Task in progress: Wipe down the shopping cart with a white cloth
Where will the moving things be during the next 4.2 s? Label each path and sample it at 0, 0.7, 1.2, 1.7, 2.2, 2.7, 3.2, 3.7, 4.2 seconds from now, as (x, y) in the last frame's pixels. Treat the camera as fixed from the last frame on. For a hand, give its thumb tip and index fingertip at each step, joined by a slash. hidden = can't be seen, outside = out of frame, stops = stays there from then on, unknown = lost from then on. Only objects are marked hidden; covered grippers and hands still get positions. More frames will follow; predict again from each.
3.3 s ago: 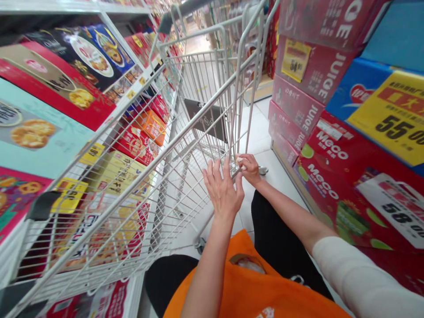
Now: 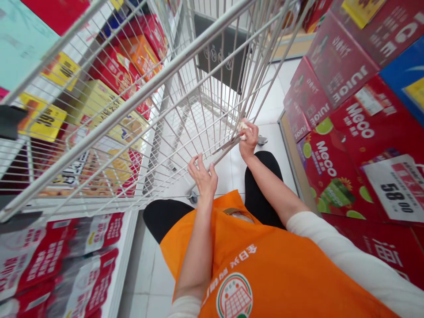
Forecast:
metal wire shopping cart: (182, 108) (175, 109) (171, 113) (166, 116) (165, 117) (161, 118) (160, 113) (161, 105) (153, 100)
small white cloth: (242, 130) (219, 147) (203, 160) (195, 163) (191, 163) (181, 172) (193, 158) (171, 163) (176, 159)
left hand: (211, 164)/(201, 154) (204, 170)/(195, 159) (203, 173)/(196, 159) (183, 178)/(178, 170) (173, 183)/(168, 177) (161, 189)/(157, 184) (161, 186)/(149, 179) (165, 181)/(156, 170) (158, 182)/(158, 171)
right hand: (242, 135)/(238, 137) (222, 149)/(216, 153) (206, 163)/(204, 165) (199, 165)/(198, 169) (191, 167)/(189, 171) (184, 175)/(181, 178) (195, 157)/(194, 164) (172, 168)/(170, 170) (175, 160)/(173, 163)

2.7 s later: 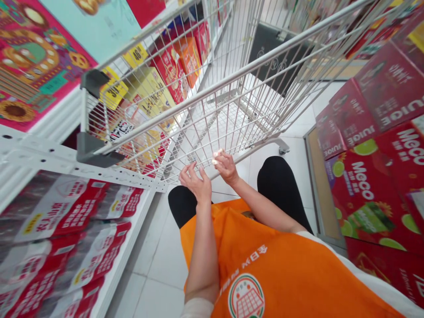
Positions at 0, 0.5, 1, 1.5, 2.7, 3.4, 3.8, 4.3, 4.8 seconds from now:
metal wire shopping cart: (219, 103) (217, 100) (220, 92) (218, 86) (215, 84) (217, 71) (216, 66) (219, 62) (225, 62)
small white cloth: (217, 158) (232, 147) (210, 148) (214, 145) (224, 136) (214, 150) (230, 146) (238, 140) (251, 131)
left hand: (201, 168)/(196, 164) (197, 167)/(188, 158) (201, 163)/(195, 151) (197, 161)/(198, 152) (186, 158)/(192, 155) (206, 159)/(208, 158) (215, 159)/(219, 158) (226, 158)/(230, 155) (234, 158)/(237, 153)
right hand: (218, 161)/(214, 164) (235, 147)/(231, 154) (209, 153)/(206, 155) (213, 146)/(210, 149) (227, 141)/(220, 141) (214, 154)/(213, 156) (231, 155)/(226, 153) (237, 153)/(234, 154) (247, 144)/(243, 143)

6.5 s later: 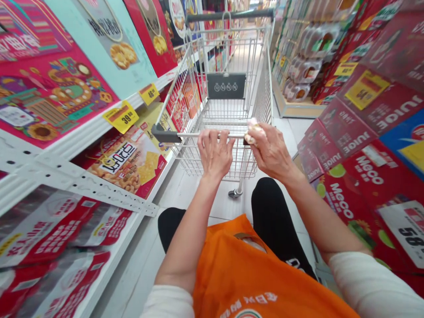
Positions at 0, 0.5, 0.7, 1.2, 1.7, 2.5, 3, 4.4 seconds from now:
small white cloth: (252, 131) (197, 133) (220, 136) (197, 138) (216, 139) (213, 140) (209, 143) (174, 141)
left hand: (235, 141)/(230, 135) (171, 128)/(176, 136) (171, 130)/(174, 138) (188, 132)/(190, 140) (199, 136)/(201, 144) (200, 143)/(202, 143) (171, 139)/(180, 147) (160, 129)/(179, 128)
right hand: (253, 147)/(246, 133) (200, 141)/(193, 134) (225, 143)/(216, 135) (203, 141)/(199, 136) (218, 143)/(216, 139) (218, 147)/(212, 141) (215, 150)/(204, 143) (178, 152)/(170, 140)

